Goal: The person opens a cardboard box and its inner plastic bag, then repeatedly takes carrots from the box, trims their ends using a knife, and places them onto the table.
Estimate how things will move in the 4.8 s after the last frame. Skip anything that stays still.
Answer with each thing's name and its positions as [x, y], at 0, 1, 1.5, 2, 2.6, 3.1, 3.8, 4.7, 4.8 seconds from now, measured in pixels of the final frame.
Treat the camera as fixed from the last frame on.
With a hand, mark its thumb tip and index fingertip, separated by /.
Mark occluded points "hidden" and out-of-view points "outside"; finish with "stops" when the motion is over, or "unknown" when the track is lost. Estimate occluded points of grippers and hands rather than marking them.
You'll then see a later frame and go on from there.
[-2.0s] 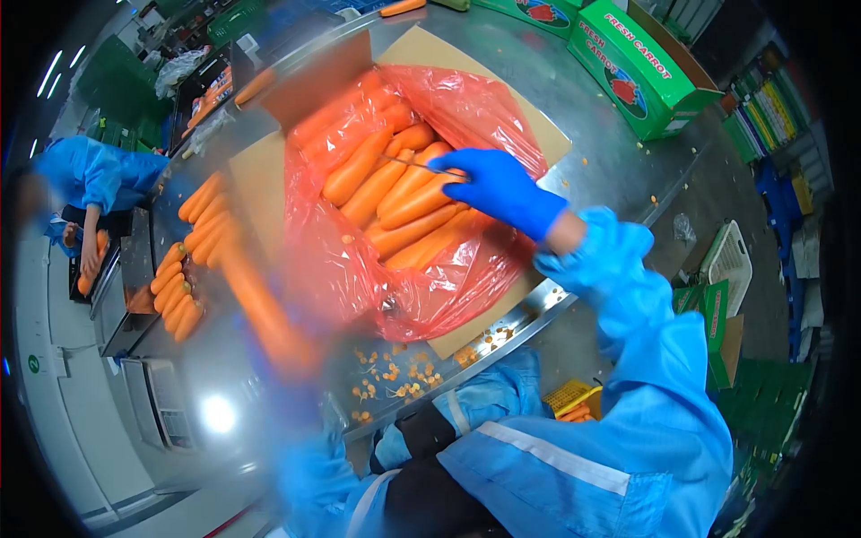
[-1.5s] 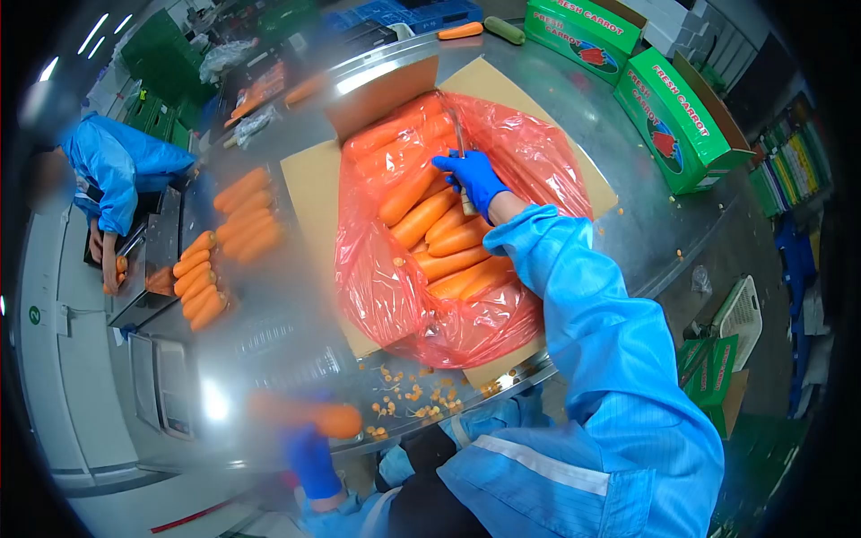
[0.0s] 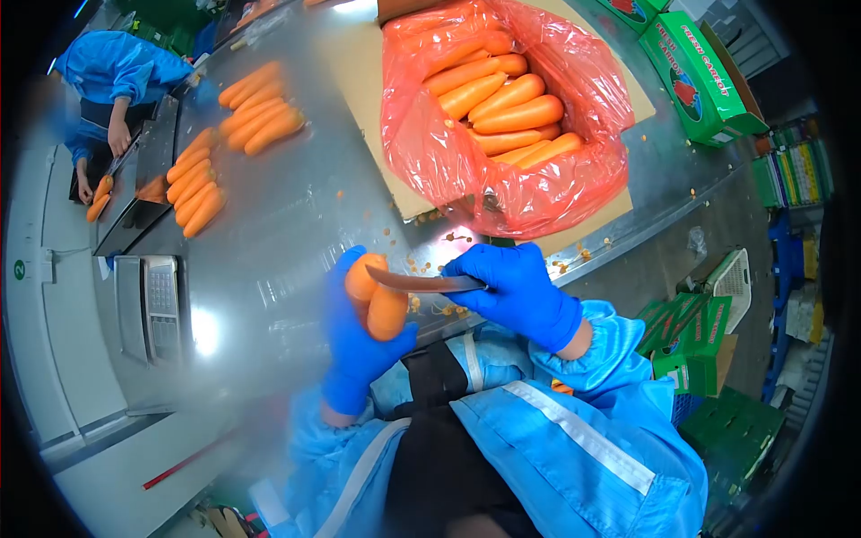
curved knife: [420, 282] [423, 316] [451, 265] [383, 285] [315, 211] [327, 180] [371, 237] [489, 251] [522, 201]
carrot: [363, 278] [393, 307] [385, 321] [323, 300] [281, 221] [269, 216] [267, 141] stops
carrot: [387, 309] [407, 347] [388, 358] [306, 331] [235, 251] [286, 226] [279, 147] [287, 152] [287, 152]
clear plastic tray: hidden hidden hidden [280, 224] [280, 224] [289, 227] [277, 150] stops
left hand: [410, 324]/[358, 256] [428, 364]/[392, 290] [421, 361]/[388, 291] [281, 314]/[302, 267] [249, 264]/[234, 241] [282, 234]/[271, 201] [283, 167]/[267, 143] [291, 223]/[286, 197] [304, 204]/[299, 179]
right hand: [442, 298]/[445, 275] [459, 309]/[457, 299] [469, 279]/[472, 283] [368, 307]/[385, 331] [297, 234]/[305, 197] [321, 215]/[320, 194] [366, 269]/[362, 256] [465, 255]/[457, 235] [499, 203]/[493, 185]

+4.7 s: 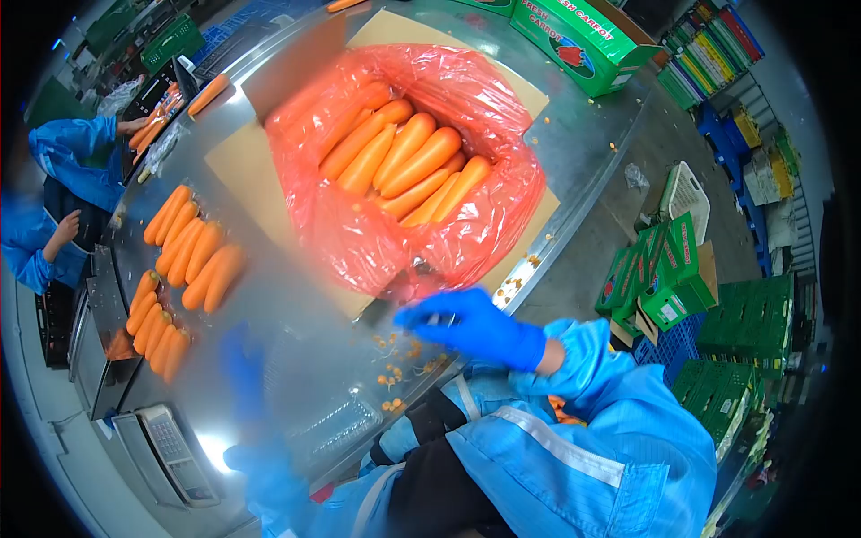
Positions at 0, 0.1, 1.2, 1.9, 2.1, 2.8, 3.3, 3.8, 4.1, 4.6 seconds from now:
curved knife: [437, 320] [448, 263] [623, 51] [630, 145] [621, 157] [465, 268] [408, 367] [402, 408] [439, 324] [410, 404]
carrot: [422, 161] [422, 161] [544, 82] [574, 170] [570, 187] [465, 366] [377, 401] [397, 407] [398, 423] [410, 435]
carrot: [417, 194] [417, 194] [417, 194] [452, 173] [454, 168] [372, 350] [358, 375] [374, 380] [378, 392] [389, 397]
left hand: [256, 346]/[242, 325] [260, 329]/[246, 308] [443, 219]/[427, 223] [443, 185]/[432, 183] [459, 172]/[442, 162] [343, 335]/[354, 304] [405, 404]/[350, 356] [417, 410]/[378, 364] [417, 427]/[384, 375] [423, 440]/[403, 383]
right hand: [417, 333]/[403, 317] [428, 275]/[416, 259] [578, 60]/[570, 39] [587, 166]/[581, 134] [581, 181]/[576, 148] [456, 351]/[438, 304] [399, 408]/[390, 369] [435, 391]/[435, 382] [459, 345]/[454, 332] [447, 386]/[438, 380]

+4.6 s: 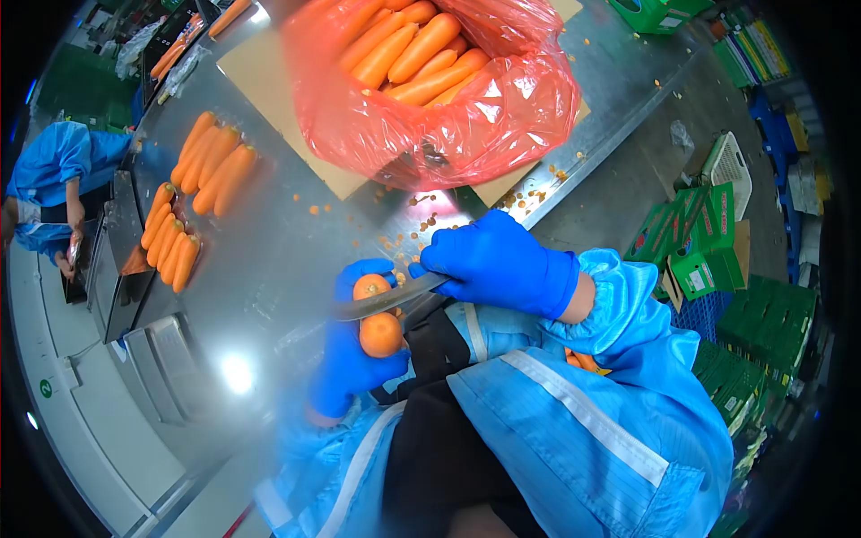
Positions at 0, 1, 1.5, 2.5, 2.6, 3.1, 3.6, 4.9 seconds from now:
curved knife: [390, 299] [472, 248] [529, 223] [594, 193] [594, 193] [602, 181] [504, 181] [276, 207]
carrot: [381, 334] [438, 266] [608, 328] hidden hidden hidden hidden hidden
carrot: [371, 291] [322, 305] [275, 252] hidden hidden hidden [277, 228] [258, 279]
carrot: hidden hidden hidden [412, 81] [405, 84] [441, 20] [376, 198] [244, 257]
left hand: [402, 347]/[386, 273] [287, 284]/[304, 247] [292, 261]/[270, 256] [443, 89]/[433, 87] [455, 104]/[439, 97] [444, 45]/[424, 32] [401, 245]/[387, 211] [265, 300]/[239, 286]
right hand: [436, 283]/[426, 272] [454, 300]/[445, 247] [602, 340]/[616, 327] [585, 207]/[577, 201] [585, 207]/[578, 200] [594, 196]/[586, 187] [525, 190]/[523, 178] [278, 257]/[280, 224]

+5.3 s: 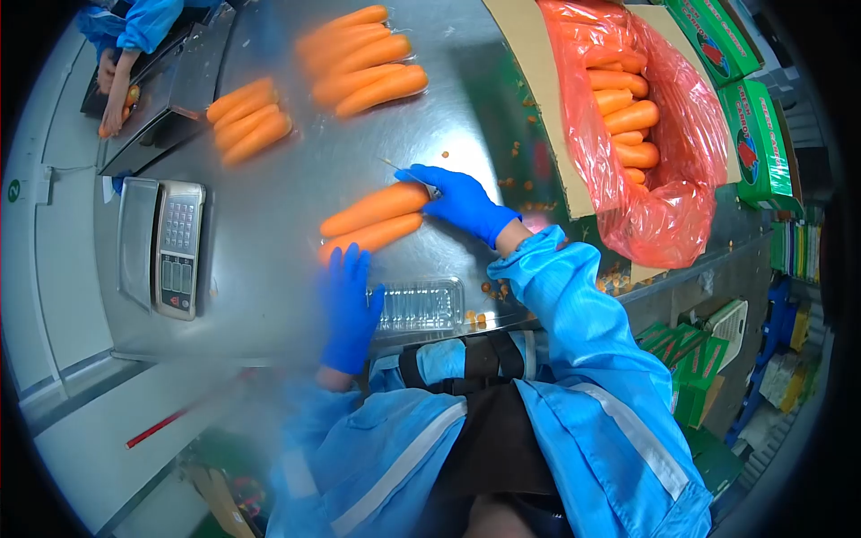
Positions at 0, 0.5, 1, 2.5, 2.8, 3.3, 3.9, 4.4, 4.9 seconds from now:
curved knife: [410, 176] [507, 204] [516, 255] [542, 269] [552, 298] [717, 212] [726, 205] [642, 99] [628, 107]
carrot: [373, 237] [357, 225] [261, 169] [250, 125] stops
carrot: [375, 208] [360, 197] [269, 144] [263, 103] stops
carrot: hidden hidden hidden hidden hidden [695, 162] [652, 156] [669, 127] [610, 229]
clear plastic tray: [374, 226] [358, 212] [265, 157] [257, 115] stops
left hand: [379, 290]/[364, 252] [361, 241]/[355, 195] [279, 173]/[261, 137] [391, 270]/[398, 254] [366, 205]/[365, 196] [645, 159]/[660, 133] [612, 160]/[616, 150] [624, 115]/[593, 76] [538, 197]/[540, 175]
right hand: [427, 204]/[402, 171] [499, 239]/[490, 225] [501, 284]/[495, 273] [533, 296]/[526, 282] [543, 302]/[538, 284] [704, 237]/[700, 214] [718, 220]/[715, 204] [660, 133]/[655, 87] [651, 123]/[636, 90]

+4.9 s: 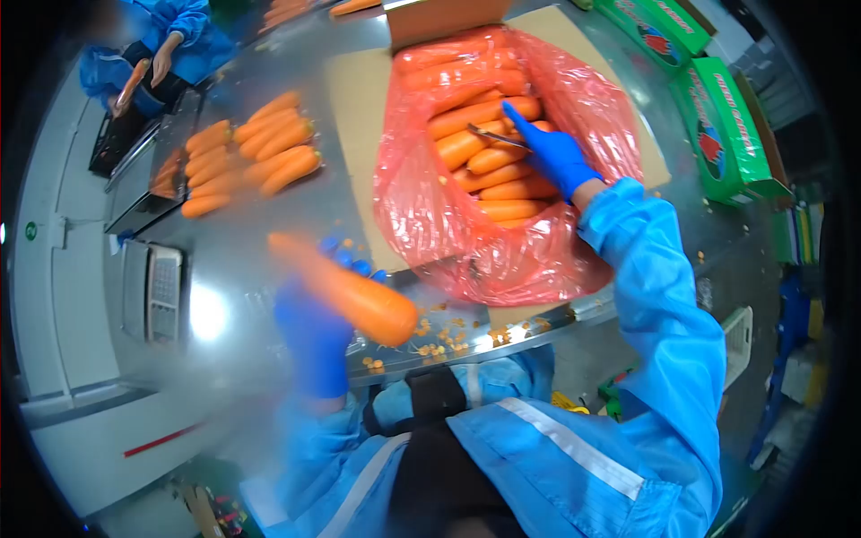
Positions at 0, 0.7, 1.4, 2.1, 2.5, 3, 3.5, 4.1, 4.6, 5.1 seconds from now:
curved knife: [500, 137] [411, 314] [406, 388] [414, 377] [450, 328] [368, 301] [281, 252] [362, 264] [379, 295] [375, 294]
carrot: [344, 289] [339, 327] [370, 353] [399, 373] [370, 374] [311, 316] [269, 272] [265, 251] [238, 231] [235, 225]
carrot: [471, 143] [387, 326] [382, 369] [399, 396] [336, 380] [272, 333] [288, 293] [265, 272] [237, 254] [231, 248]
clear plastic tray: hidden hidden hidden hidden hidden [299, 277] [299, 277] [269, 262] [240, 243] [235, 237]
left hand: [292, 270]/[325, 246] [354, 324]/[346, 280] [398, 390]/[375, 331] [411, 415]/[402, 353] [325, 358]/[364, 329] [264, 322]/[268, 302] [302, 308]/[297, 284] [271, 284]/[258, 250] [245, 261]/[227, 237] [249, 251]/[225, 218]
right hand: [535, 146]/[505, 116] [397, 372]/[394, 312] [440, 400]/[440, 390] [444, 387]/[445, 377] [435, 358]/[431, 351] [343, 341]/[346, 316] [301, 278]/[284, 247] [356, 289]/[355, 281] [365, 324]/[364, 315] [364, 324]/[363, 316]

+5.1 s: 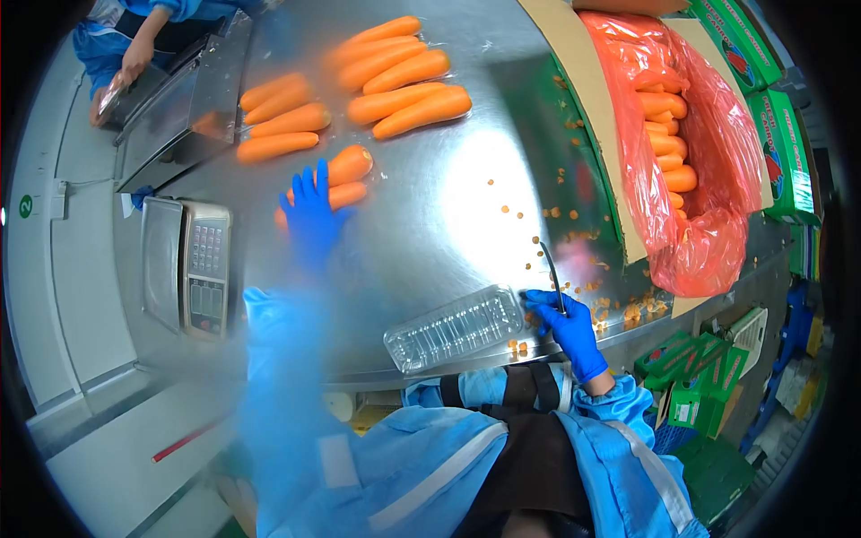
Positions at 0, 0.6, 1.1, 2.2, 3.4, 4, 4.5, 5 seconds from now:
curved knife: [552, 273] [559, 288] [554, 290] [602, 319] [718, 126] [752, 160] [792, 214] [666, 319]
carrot: [336, 172] [290, 113] [302, 118] stops
carrot: [327, 203] [285, 141] stops
carrot: hidden hidden hidden [679, 158] [668, 139] [665, 258] [677, 292] [622, 318]
carrot: hidden hidden hidden [644, 105] [644, 105] [654, 122] [729, 316] [616, 342]
clear plastic tray: [332, 188] [288, 129] [296, 130] stops
stack of clear plastic trays: [455, 330] [455, 330] [471, 332] [506, 331] [506, 331] [506, 331] [506, 331] hidden
left hand: [351, 208]/[324, 162] [307, 135]/[278, 116] [452, 319]/[454, 299] [443, 228]/[447, 196] [691, 119]/[633, 77] [682, 251]/[640, 205] [698, 323]/[645, 218] [628, 367]/[622, 278]
right hand: [540, 307]/[533, 297] [548, 311]/[540, 303] [545, 319]/[538, 305] [604, 343]/[599, 325] [721, 152]/[712, 132] [672, 140]/[676, 124] [766, 297]/[754, 260] [650, 356]/[657, 317]

